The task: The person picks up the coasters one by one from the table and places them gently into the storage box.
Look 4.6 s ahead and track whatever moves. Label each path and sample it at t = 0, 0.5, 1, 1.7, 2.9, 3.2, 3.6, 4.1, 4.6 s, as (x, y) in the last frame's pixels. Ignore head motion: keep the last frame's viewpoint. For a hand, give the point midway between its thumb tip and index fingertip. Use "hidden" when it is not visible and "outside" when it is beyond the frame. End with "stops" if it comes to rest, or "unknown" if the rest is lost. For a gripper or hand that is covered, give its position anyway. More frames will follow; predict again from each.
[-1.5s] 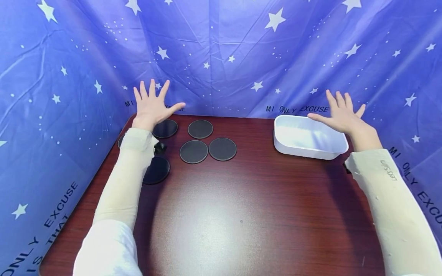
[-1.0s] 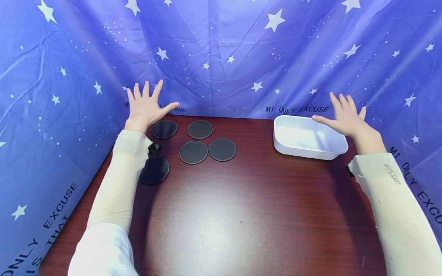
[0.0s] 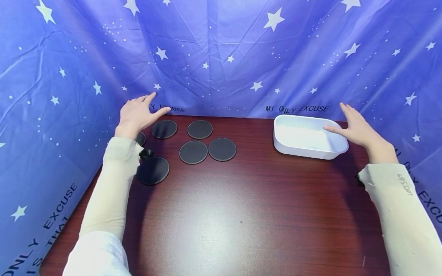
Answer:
round black coaster: (153, 170) (153, 170) (153, 170) (153, 170) (153, 170) (153, 170) (154, 170) (156, 167) (157, 159)
left hand: (165, 98) (163, 104) (159, 111) (150, 119) (146, 151) (145, 163) (150, 171) (152, 167) (153, 160)
right hand: (340, 113) (346, 121) (346, 130) (347, 137) (346, 139) (344, 138) stops

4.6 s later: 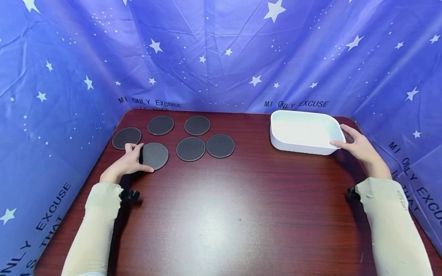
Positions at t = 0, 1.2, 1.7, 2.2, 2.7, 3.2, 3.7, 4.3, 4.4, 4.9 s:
round black coaster: (153, 156) (151, 149) (155, 146) (160, 141) (169, 133) (181, 129) (191, 126) (202, 122) (204, 122) (216, 117)
left hand: (149, 157) (142, 144) (145, 141) (150, 135) (160, 128) (171, 123) (184, 120) (194, 117) (195, 116) (207, 112)

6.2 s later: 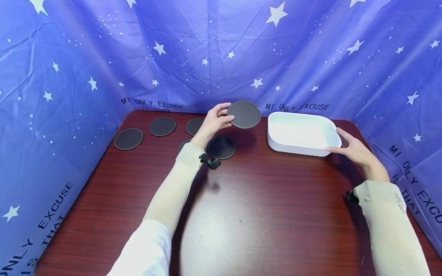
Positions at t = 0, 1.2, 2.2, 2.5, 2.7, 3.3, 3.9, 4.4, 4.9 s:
round black coaster: (244, 114) (272, 125) (277, 132) (281, 133) (284, 137) stops
left hand: (236, 109) (265, 120) (270, 127) (271, 128) (272, 128) (247, 120) (209, 118) (189, 123) (182, 130)

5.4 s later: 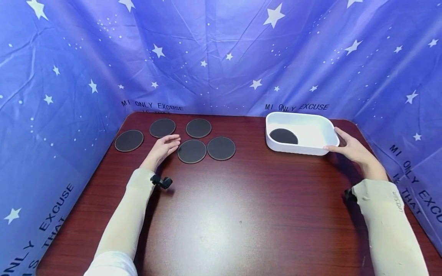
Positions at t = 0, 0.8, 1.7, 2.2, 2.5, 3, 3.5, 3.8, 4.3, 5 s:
round black coaster: (192, 151) (192, 151) (193, 151) (194, 150) (195, 149) (195, 149) (196, 149) (198, 146) (203, 145) (209, 141)
left hand: (180, 138) (187, 147) (191, 151) (193, 149) (191, 147) (187, 145) (188, 143) (189, 141) (193, 139) (199, 135)

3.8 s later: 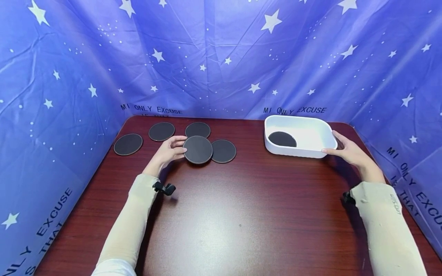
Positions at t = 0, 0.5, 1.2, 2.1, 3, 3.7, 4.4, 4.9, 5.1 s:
round black coaster: (198, 150) (202, 148) (208, 144) (221, 137) (239, 133) (252, 130) (266, 132) (267, 132) (274, 134)
left hand: (188, 144) (192, 143) (199, 139) (212, 131) (230, 128) (244, 125) (258, 126) (262, 126) (265, 128)

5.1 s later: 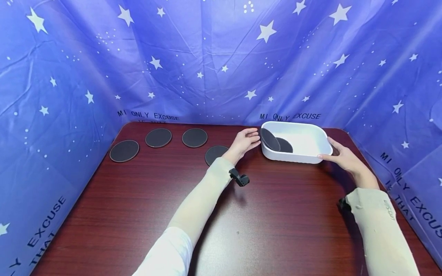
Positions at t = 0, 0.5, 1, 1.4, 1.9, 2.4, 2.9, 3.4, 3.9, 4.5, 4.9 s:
left hand: (262, 134) (259, 134) (242, 130) (229, 129) (216, 132) (209, 136) (211, 144) (214, 151) (218, 156) (216, 151) (213, 148)

